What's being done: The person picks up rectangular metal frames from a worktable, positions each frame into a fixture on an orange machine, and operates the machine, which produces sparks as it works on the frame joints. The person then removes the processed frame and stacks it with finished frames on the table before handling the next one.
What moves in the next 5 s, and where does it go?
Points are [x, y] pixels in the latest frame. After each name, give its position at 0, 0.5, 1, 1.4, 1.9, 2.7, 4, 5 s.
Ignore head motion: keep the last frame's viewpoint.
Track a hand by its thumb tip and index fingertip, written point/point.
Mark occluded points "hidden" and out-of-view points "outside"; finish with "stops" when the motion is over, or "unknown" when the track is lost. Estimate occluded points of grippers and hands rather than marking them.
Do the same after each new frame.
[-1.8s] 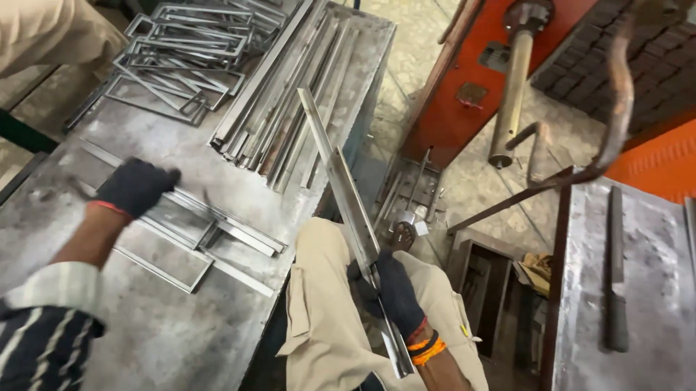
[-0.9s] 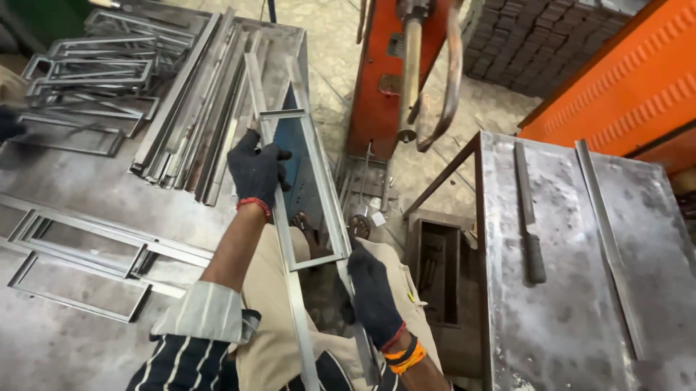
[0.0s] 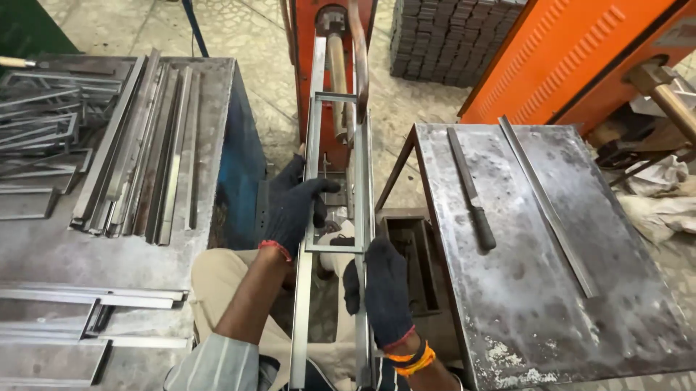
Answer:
flat metal gauge plate with thin rod: [368, 185] [370, 192] [371, 161] hidden hidden hidden [226, 257] hidden
rectangular metal frame with side rail: [335, 174] [338, 184] [338, 138] [339, 129] [346, 88] [329, 182] [174, 245] [225, 252]
long metal angle strip: [362, 190] [363, 197] [365, 157] [364, 141] [367, 104] [351, 201] [201, 246] [249, 252]
left hand: [326, 181]/[323, 156] [324, 193]/[310, 155] [326, 156]/[329, 134] [326, 146]/[330, 133] [334, 106]/[334, 106] [310, 201]/[316, 193] [163, 274]/[154, 252] [210, 161]/[175, 139]
right hand: [384, 238]/[357, 272] [377, 260]/[358, 284] [382, 200]/[356, 219] [382, 187]/[352, 202] [378, 137]/[371, 163] [348, 257]/[340, 244] [219, 273]/[243, 278] [237, 208]/[246, 208]

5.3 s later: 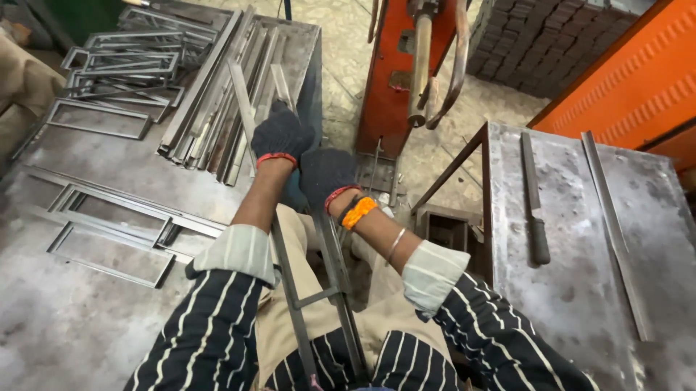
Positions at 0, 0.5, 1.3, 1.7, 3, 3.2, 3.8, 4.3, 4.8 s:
flat metal gauge plate with thin rod: hidden hidden [305, 229] [298, 231] [317, 184] [336, 190] [322, 203] [322, 189] [342, 127]
rectangular metal frame with side rail: [294, 206] [245, 224] [137, 306] [100, 305] stops
long metal angle strip: [319, 217] [277, 235] [154, 288] [106, 276] stops
long metal angle strip: [266, 101] [266, 101] [266, 101] [266, 101] [266, 101] [269, 90] [266, 171] [298, 140] [330, 82]
left hand: [302, 122]/[277, 113] [239, 153]/[227, 150] [75, 246]/[60, 259] [2, 244]/outside [281, 144]/[276, 139] [270, 159]/[255, 153] [269, 195]/[273, 198] [302, 168]/[300, 166] [338, 218]/[333, 194]
right hand: [306, 170]/[309, 171] [274, 173]/[290, 177] [305, 266]/[308, 252] [299, 259]/[299, 244] [315, 201]/[312, 193] [330, 204]/[329, 192] [319, 211]/[318, 208] [320, 204]/[330, 203] [335, 149]/[347, 138]

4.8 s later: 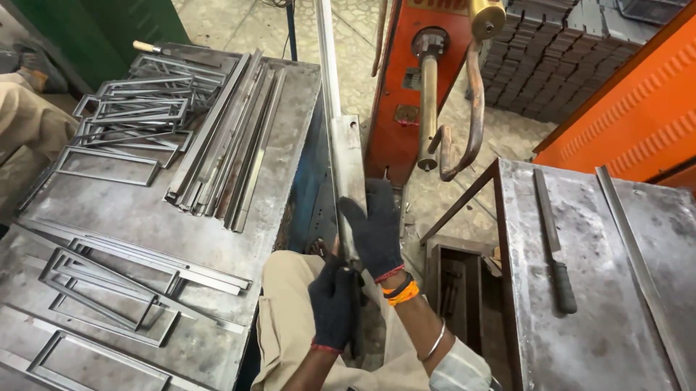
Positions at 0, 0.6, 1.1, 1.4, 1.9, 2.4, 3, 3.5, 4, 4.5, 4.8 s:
flat metal gauge plate with thin rod: [349, 179] [299, 231] [261, 243] [289, 247] [312, 230] [338, 223] [389, 218] [456, 225] [454, 217] hidden hidden
long metal angle strip: [335, 130] [296, 232] [269, 260] [295, 264] [314, 248] [333, 229] [381, 233] [445, 234] [444, 226] [456, 188] [456, 188]
rectangular metal frame with side rail: [98, 288] [98, 288] [98, 288] [100, 278] [135, 188] [298, 197] [361, 220] [434, 219] [434, 204] [447, 160] [446, 162]
left hand: [346, 268]/[340, 242] [278, 199]/[297, 206] [229, 225]/[235, 237] [140, 277]/[147, 276] [134, 175]/[135, 165] [274, 159]/[268, 135] [336, 167]/[331, 148] [403, 229]/[393, 186] [399, 222]/[389, 179] [419, 175]/[426, 174] [420, 175]/[427, 172]
right hand: [342, 202]/[354, 189] [314, 261]/[312, 242] [300, 259]/[275, 292] [326, 265]/[301, 297] [344, 258]/[326, 283] [362, 276]/[346, 266] [407, 280]/[376, 275] [456, 303]/[414, 294] [449, 291]/[428, 314] [463, 236]/[438, 253] [462, 235]/[455, 213]

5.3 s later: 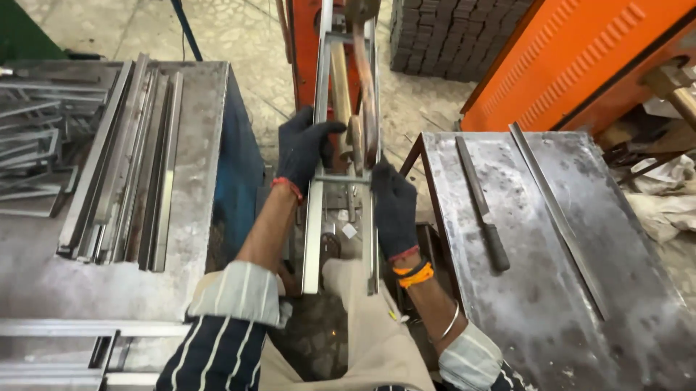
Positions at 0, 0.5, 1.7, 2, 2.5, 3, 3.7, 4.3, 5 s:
flat metal gauge plate with thin rod: hidden hidden [269, 225] [229, 326] [213, 286] [279, 252] [290, 266] [288, 268] [263, 207]
long metal angle strip: [372, 125] [364, 235] [260, 234] [96, 264] outside outside hidden hidden hidden
rectangular metal frame with side rail: [345, 109] [334, 217] [226, 219] [49, 272] outside outside hidden hidden hidden
long metal angle strip: hidden hidden hidden hidden hidden hidden hidden [186, 178] [234, 172]
long metal angle strip: hidden hidden hidden hidden [126, 171] [126, 171] [177, 154] [173, 181] [173, 181]
left hand: [337, 126]/[333, 129] [314, 235]/[326, 234] [221, 237]/[221, 221] [64, 283]/[59, 292] outside [173, 242]/[168, 240] [189, 234]/[187, 235] [200, 241]/[210, 244] [258, 223]/[264, 220]
right hand: [381, 167]/[372, 186] [368, 298]/[370, 270] [265, 249]/[286, 255] [252, 327]/[269, 353] [230, 322]/[219, 301] [277, 277]/[276, 262] [287, 287]/[289, 278] [286, 290]/[283, 277] [267, 233]/[281, 227]

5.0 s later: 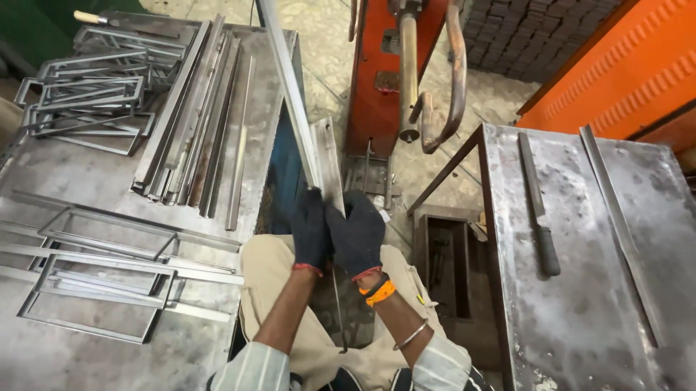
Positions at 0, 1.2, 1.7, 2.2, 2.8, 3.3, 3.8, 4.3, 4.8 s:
flat metal gauge plate with thin rod: [328, 179] [265, 220] [242, 213] [293, 207] [315, 191] [356, 215] [390, 206] [447, 211] [450, 195]
long metal angle strip: [304, 141] [263, 233] [243, 231] [291, 223] [312, 208] [345, 208] [382, 228] [436, 221] [440, 205]
rectangular metal frame with side rail: [109, 234] [109, 234] [109, 234] [99, 222] [158, 156] [350, 187] [441, 246] [515, 258] [524, 209]
left hand: [316, 195]/[320, 194] [239, 185]/[264, 196] [185, 212]/[181, 212] [178, 231]/[179, 226] [169, 123]/[175, 112] [281, 115]/[277, 90] [323, 142]/[320, 117] [392, 227]/[383, 179] [396, 213]/[394, 168]
right hand: [328, 205]/[342, 203] [304, 256]/[285, 252] [282, 234]/[262, 268] [329, 231]/[304, 261] [350, 227]/[317, 252] [378, 262]/[365, 276] [404, 269]/[389, 280] [442, 297]/[422, 317] [446, 282]/[426, 305]

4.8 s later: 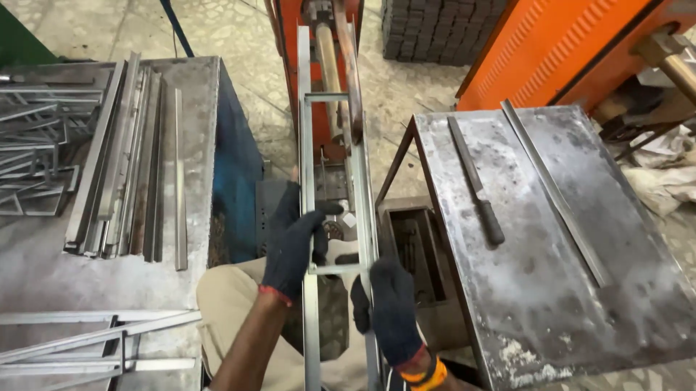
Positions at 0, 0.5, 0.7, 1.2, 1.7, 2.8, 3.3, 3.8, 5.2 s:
flat metal gauge plate with thin rod: [368, 185] hidden hidden hidden hidden hidden hidden hidden [251, 229]
long metal angle strip: [360, 195] [355, 152] [355, 157] [344, 108] [352, 91] [355, 227] [341, 233] [312, 232] outside
rectangular metal frame with side rail: [334, 182] [328, 137] [327, 141] [320, 92] [327, 74] [327, 209] [314, 221] [285, 221] outside
left hand: [317, 211]/[309, 171] [320, 161]/[334, 160] [315, 159]/[327, 160] [311, 107]/[317, 105] [320, 94]/[330, 98] [312, 218]/[323, 224] [300, 237]/[312, 232] [282, 236]/[289, 228] [183, 262]/[168, 253]
right hand: [378, 265]/[367, 291] [375, 210]/[360, 236] [376, 209]/[360, 229] [361, 159]/[357, 171] [373, 139]/[363, 157] [358, 284]/[350, 266] [345, 308]/[340, 281] [332, 289]/[327, 278] [256, 256]/[243, 237]

